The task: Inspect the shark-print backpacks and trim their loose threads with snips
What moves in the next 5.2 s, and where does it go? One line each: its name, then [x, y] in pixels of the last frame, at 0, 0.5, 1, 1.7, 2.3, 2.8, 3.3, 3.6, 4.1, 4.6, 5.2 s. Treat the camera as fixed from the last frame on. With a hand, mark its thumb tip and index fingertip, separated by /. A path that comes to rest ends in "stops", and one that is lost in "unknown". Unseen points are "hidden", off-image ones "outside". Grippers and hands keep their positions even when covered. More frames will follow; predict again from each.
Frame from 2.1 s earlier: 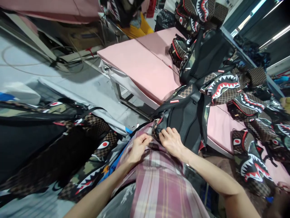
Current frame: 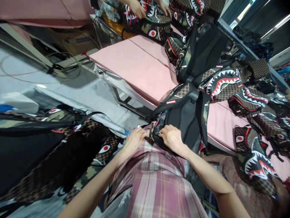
checkered camo shark-print backpack: [181, 117] [183, 120] [195, 126] [192, 125] [187, 121] [189, 122] [190, 122] [188, 123] [187, 122] [187, 122] [184, 122]
small black thread snips: [158, 134] [207, 157] [183, 161] [207, 175] [212, 168] [212, 166] [210, 162] [210, 162] [209, 160] [210, 149] [185, 121]
left hand: [144, 133]/[144, 137] [163, 146]/[170, 137] [174, 151]/[182, 143] [167, 148]/[172, 141] [192, 152]/[184, 160] [170, 127]/[172, 122] [174, 109]/[173, 106] [176, 121]/[174, 119] [176, 133]/[174, 135] [174, 117]/[175, 113] [171, 113]/[170, 115]
right hand: [161, 133]/[162, 134] [194, 154]/[191, 153] [182, 158]/[181, 157] [203, 168]/[201, 167] [208, 161]/[202, 160] [207, 158]/[203, 158] [206, 156]/[203, 157] [206, 156]/[203, 157] [205, 155]/[202, 156] [205, 142]/[202, 143] [184, 121]/[183, 118]

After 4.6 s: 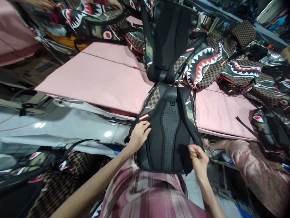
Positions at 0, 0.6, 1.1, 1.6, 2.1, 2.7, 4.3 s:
checkered camo shark-print backpack: [167, 128] [165, 128] [163, 127] [164, 129] [167, 128] [169, 130] [168, 138]
small black thread snips: [198, 154] [162, 128] [149, 124] [154, 125] [164, 136] [177, 150] [200, 113]
left hand: [149, 129]/[150, 123] [146, 123]/[147, 125] [143, 122]/[145, 125] [137, 122]/[137, 128] [134, 120]/[132, 117] [171, 138]/[166, 141] [144, 133]/[143, 133]
right hand: [190, 149]/[188, 148] [161, 130]/[161, 126] [150, 125]/[153, 126] [156, 126]/[158, 124] unknown

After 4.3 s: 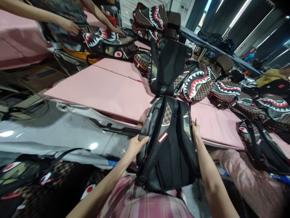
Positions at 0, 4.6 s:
checkered camo shark-print backpack: [168, 144] [165, 137]
right hand: [191, 121]/[189, 122] [191, 154]/[190, 151]

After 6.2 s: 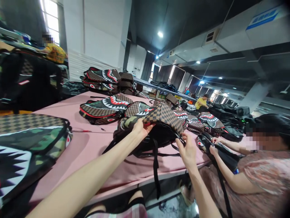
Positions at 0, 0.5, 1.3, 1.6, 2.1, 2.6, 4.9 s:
checkered camo shark-print backpack: [154, 126] [151, 126] [150, 125] [147, 125] [148, 125] [148, 124] [115, 183]
small black thread snips: [182, 139] [163, 126] [161, 126] [163, 128] [164, 130] [162, 128] [147, 173]
left hand: [144, 119]/[147, 118] [144, 119]/[148, 119] [144, 120]/[147, 119] [143, 123]/[146, 122] [142, 123]/[145, 122] [141, 123]/[144, 123] [75, 213]/[75, 205]
right hand: [178, 139]/[181, 134] [164, 127]/[165, 125] [164, 128]/[165, 126] [163, 128]/[164, 127] [163, 130]/[165, 128] [162, 130]/[163, 128] [147, 180]/[148, 172]

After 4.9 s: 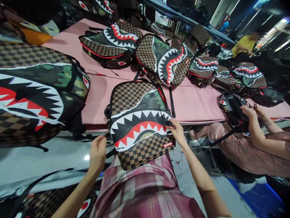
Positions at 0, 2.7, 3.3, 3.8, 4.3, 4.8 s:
checkered camo shark-print backpack: [140, 124] [139, 131] [143, 127] [144, 126] [144, 126] [146, 124]
small black thread snips: [169, 124] [181, 107] [179, 109] [172, 104] [171, 105] [185, 101]
left hand: [114, 137]/[112, 133] [159, 134]/[162, 127] [163, 107]/[163, 107] [160, 106]/[160, 109] [161, 106]/[160, 109] [126, 85]/[128, 87]
right hand: [167, 127]/[168, 121] [164, 119]/[160, 119] [181, 111]/[179, 112] [169, 110]/[169, 108] [168, 109]/[167, 107] [178, 105]/[178, 106]

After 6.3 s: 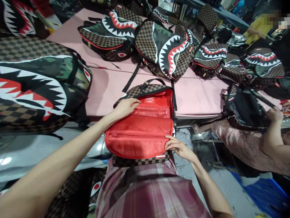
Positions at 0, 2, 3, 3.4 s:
checkered camo shark-print backpack: [141, 124] [146, 129] [144, 134] [148, 136]
small black thread snips: [174, 149] hidden [159, 116] [165, 116]
left hand: [138, 104]/[140, 105] [148, 118]/[148, 119] unknown
right hand: [169, 149]/[164, 152] [140, 70]/[137, 72] [165, 117]/[157, 115] [169, 117]/[163, 115]

